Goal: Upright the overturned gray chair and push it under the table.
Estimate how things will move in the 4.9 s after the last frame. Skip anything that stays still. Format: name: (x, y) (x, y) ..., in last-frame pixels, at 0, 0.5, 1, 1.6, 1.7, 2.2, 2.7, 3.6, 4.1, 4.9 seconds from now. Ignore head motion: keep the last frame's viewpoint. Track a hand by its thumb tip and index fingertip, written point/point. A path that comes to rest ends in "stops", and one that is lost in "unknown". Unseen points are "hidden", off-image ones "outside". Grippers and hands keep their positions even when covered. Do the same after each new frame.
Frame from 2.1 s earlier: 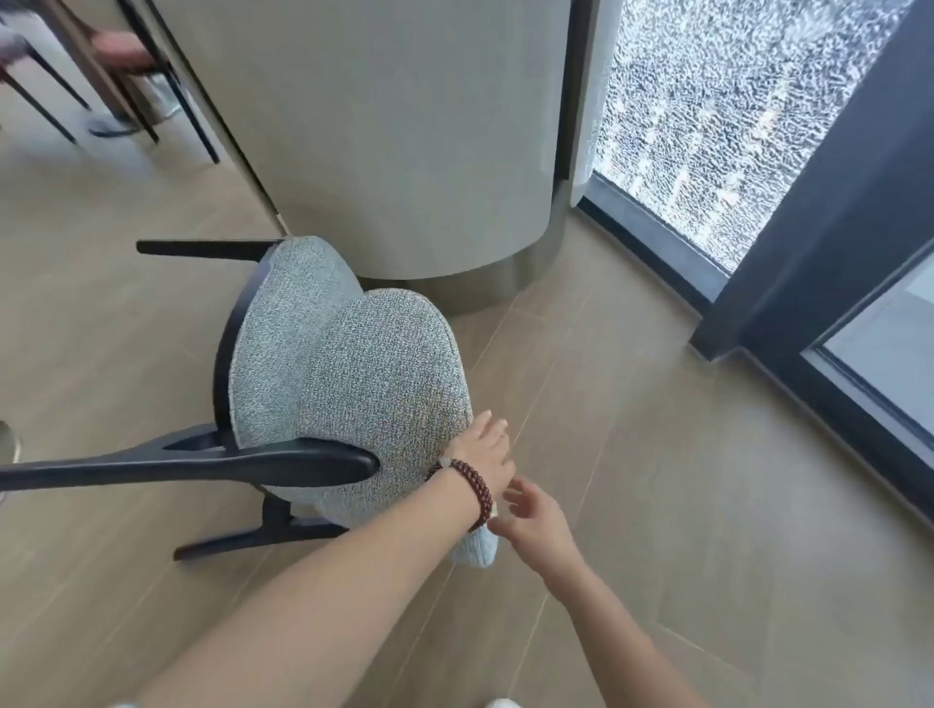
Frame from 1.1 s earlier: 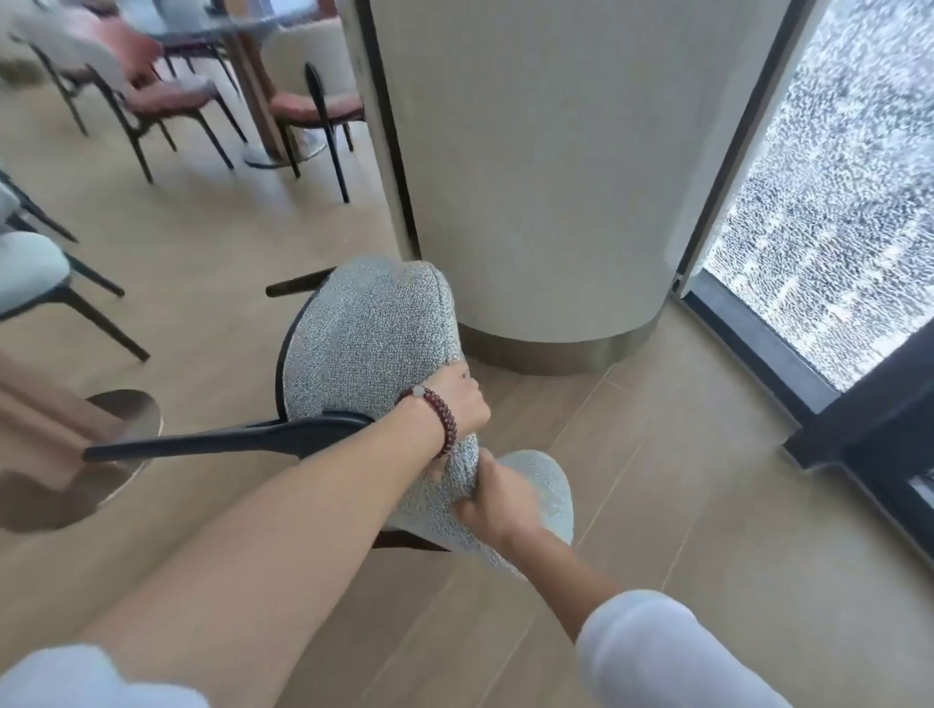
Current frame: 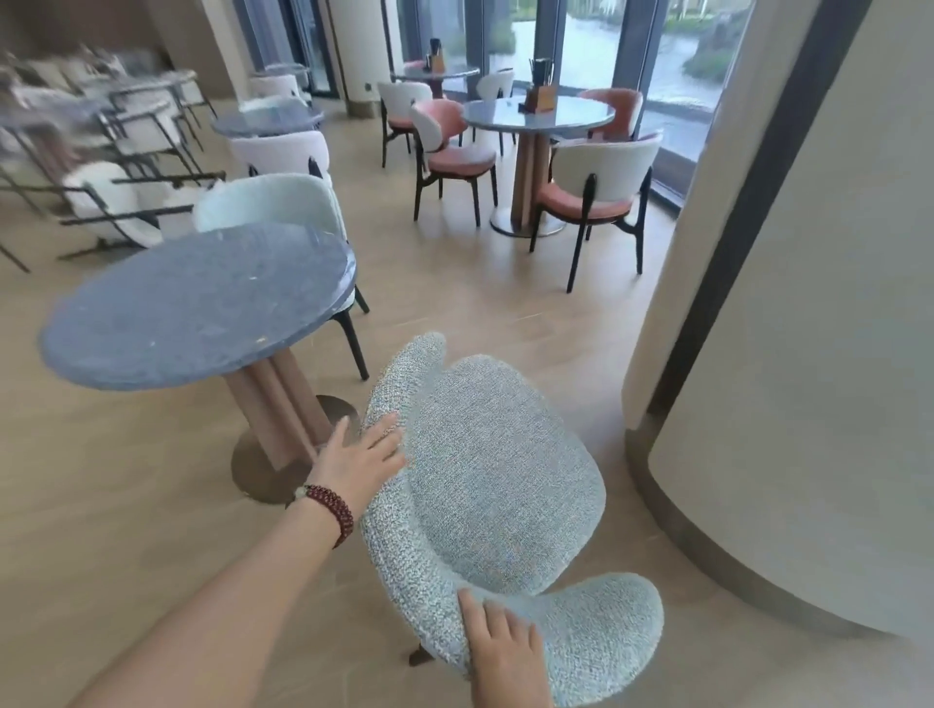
gray fabric chair with black legs: (489, 504) (440, 474) (340, 469) (198, 569) (172, 593) (97, 701) outside outside (107, 692) (225, 526)
left hand: (359, 469)/(407, 436) (322, 448)/(352, 418) (207, 550)/(239, 515) outside outside outside outside outside outside (163, 616)/(143, 634)
right hand: outside/(462, 616) (467, 602)/(427, 527) (436, 613)/(386, 554) (369, 632)/(335, 606) (357, 640)/(321, 612) (303, 694)/(264, 694) (276, 659)/(212, 655) (224, 651)/(264, 650) (253, 630)/(286, 614) (323, 529)/(342, 532)

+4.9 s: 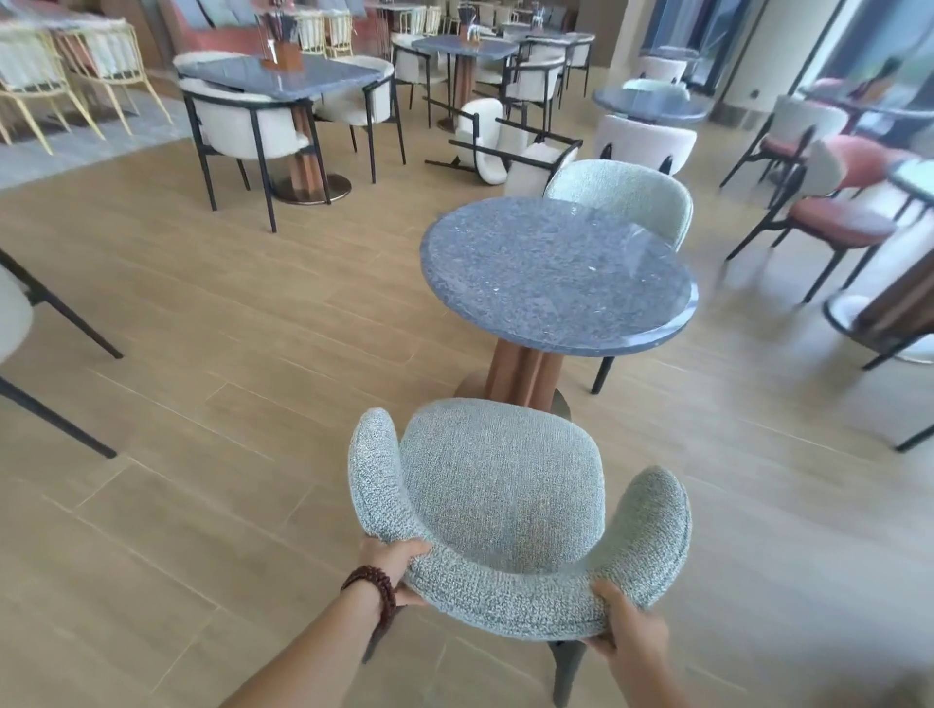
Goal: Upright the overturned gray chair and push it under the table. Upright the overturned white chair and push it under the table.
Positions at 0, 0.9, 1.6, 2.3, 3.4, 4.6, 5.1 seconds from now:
gray fabric chair with black legs: (504, 511) (522, 556) (570, 489) (570, 489) (570, 489) hidden hidden
left hand: (436, 555)/(408, 543) (424, 559)/(408, 529) (70, 522)/(98, 499) outside/(16, 311) (191, 122)/(204, 121) (383, 68)/(388, 67) (431, 64)/(436, 65)
right hand: (584, 591)/(599, 607) (630, 561)/(646, 536) (305, 527)/(297, 514) (200, 343)/(191, 337) (277, 155)/(272, 152) (423, 92)/(422, 93) (461, 85)/(462, 86)

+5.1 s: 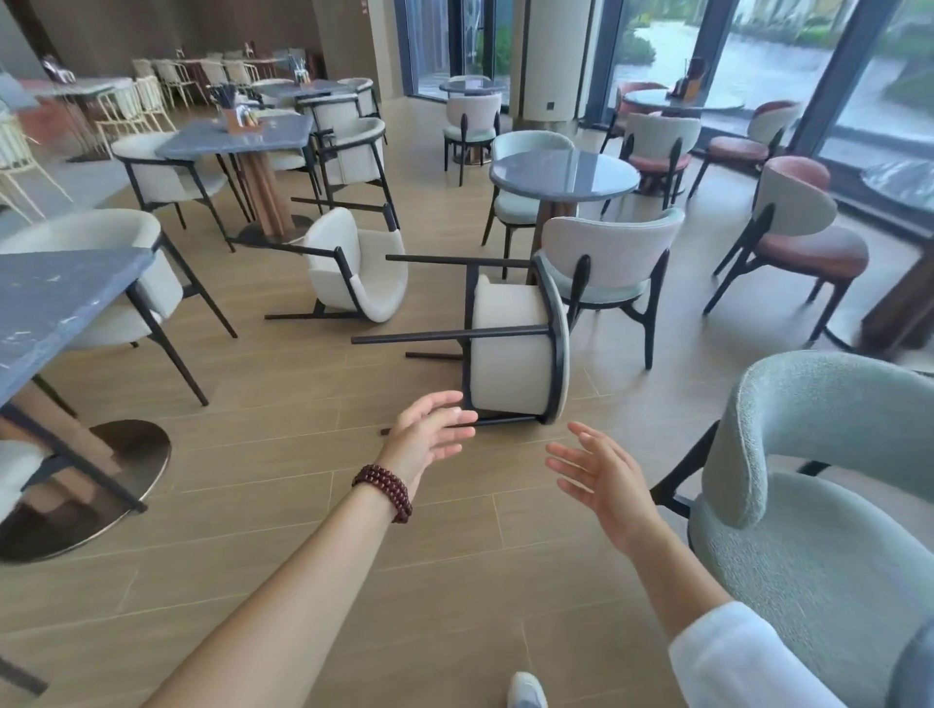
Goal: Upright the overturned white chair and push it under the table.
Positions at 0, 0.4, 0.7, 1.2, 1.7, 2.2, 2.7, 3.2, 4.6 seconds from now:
white armchair with black frame: (511, 347) (511, 347) (511, 347) (511, 347) (511, 347) (500, 336) (493, 333) (468, 311) (357, 294)
left hand: (457, 408)/(467, 397) (512, 315)/(519, 308) (532, 282)/(537, 277) (552, 264)/(555, 260) (556, 275)/(572, 274) (555, 315)/(567, 318) (543, 308)/(555, 311) (474, 254)/(492, 250) (290, 298)/(299, 268)
right hand: (581, 435)/(565, 424) (597, 336)/(584, 330) (598, 308)/(589, 305) (593, 289)/(588, 286) (591, 304)/(588, 303) (549, 345)/(565, 337) (541, 343)/(556, 332) (491, 284)/(498, 267) (381, 270)/(356, 251)

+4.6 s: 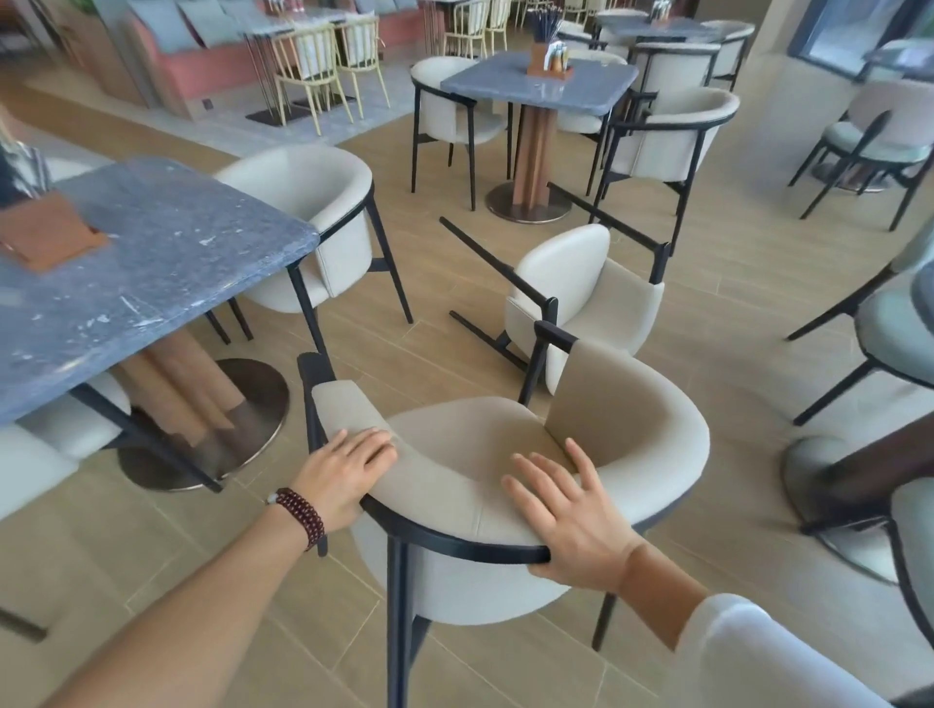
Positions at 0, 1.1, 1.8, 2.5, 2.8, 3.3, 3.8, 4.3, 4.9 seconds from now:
white armchair with black frame: (504, 474) (403, 452) (441, 465) (517, 565) (539, 600) (538, 599) (525, 584) (473, 510) (433, 461)
left hand: (328, 522)/(380, 463) (344, 472)/(312, 438) (385, 526)/(330, 543) outside outside outside outside (454, 566)/(454, 597) (367, 464)/(350, 512)
right hand: (533, 572)/(509, 481) (342, 486)/(323, 436) (471, 490)/(423, 430) (648, 677)/(568, 629) outside/(613, 696) (709, 649)/(752, 637) (656, 631)/(668, 638) (548, 467)/(569, 498) (481, 377)/(497, 410)

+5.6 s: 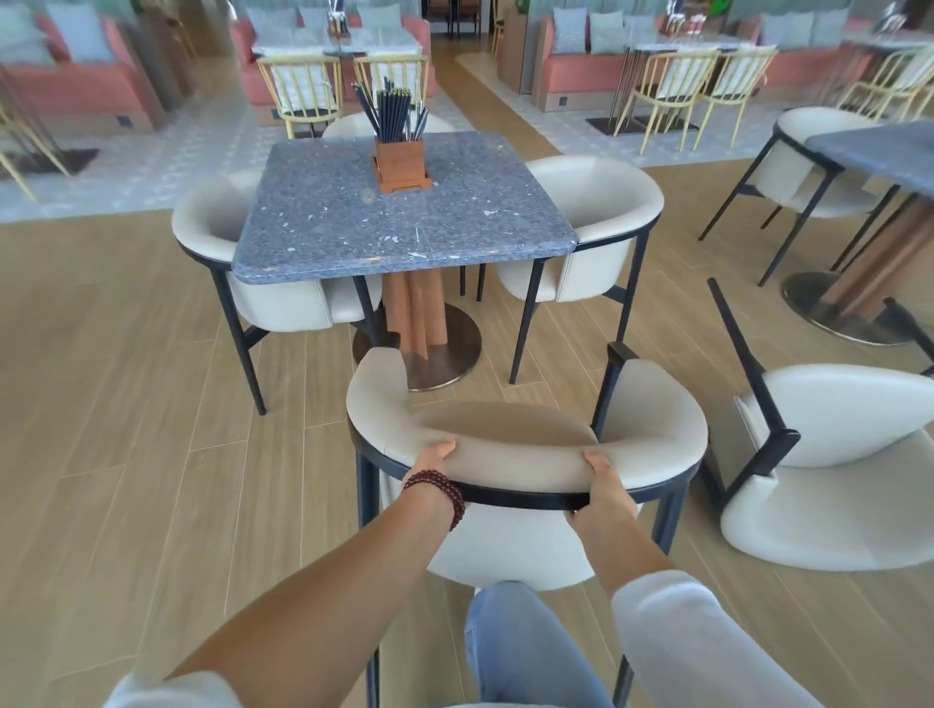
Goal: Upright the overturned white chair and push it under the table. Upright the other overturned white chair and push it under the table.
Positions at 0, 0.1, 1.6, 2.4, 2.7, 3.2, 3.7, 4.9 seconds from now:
white armchair with black frame: (518, 460) (516, 441) (491, 398) (433, 407) (433, 407) (433, 407) (433, 407) hidden
left hand: (468, 439)/(444, 458) (463, 419)/(444, 435) (415, 392)/(401, 406) (611, 414)/(614, 418) (789, 445)/(784, 446) outside outside (775, 544)/(773, 547)
right hand: (578, 448)/(594, 475) (566, 437)/(581, 460) (525, 426)/(524, 448) (719, 491)/(710, 497) (913, 573)/(894, 576) outside outside (824, 552)/(818, 555)

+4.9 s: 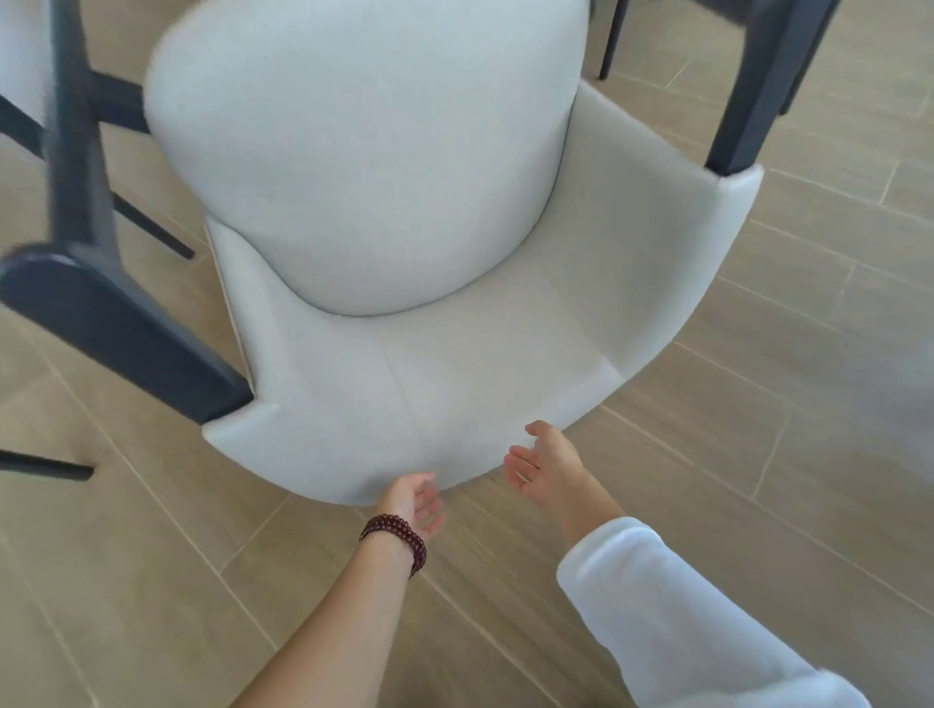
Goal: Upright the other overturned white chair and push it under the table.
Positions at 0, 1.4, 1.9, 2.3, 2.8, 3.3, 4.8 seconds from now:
white armchair with black frame: (423, 270) (458, 285) (448, 290) (391, 243) (289, 29) outside outside
left hand: (438, 477)/(440, 484) (437, 435)/(419, 451) (432, 438)/(421, 459) (365, 385)/(382, 409) (200, 136)/(248, 222) outside outside
right hand: (521, 433)/(520, 441) (508, 397)/(503, 418) (493, 402)/(504, 415) (469, 357)/(478, 378) (384, 157)/(395, 190) outside outside

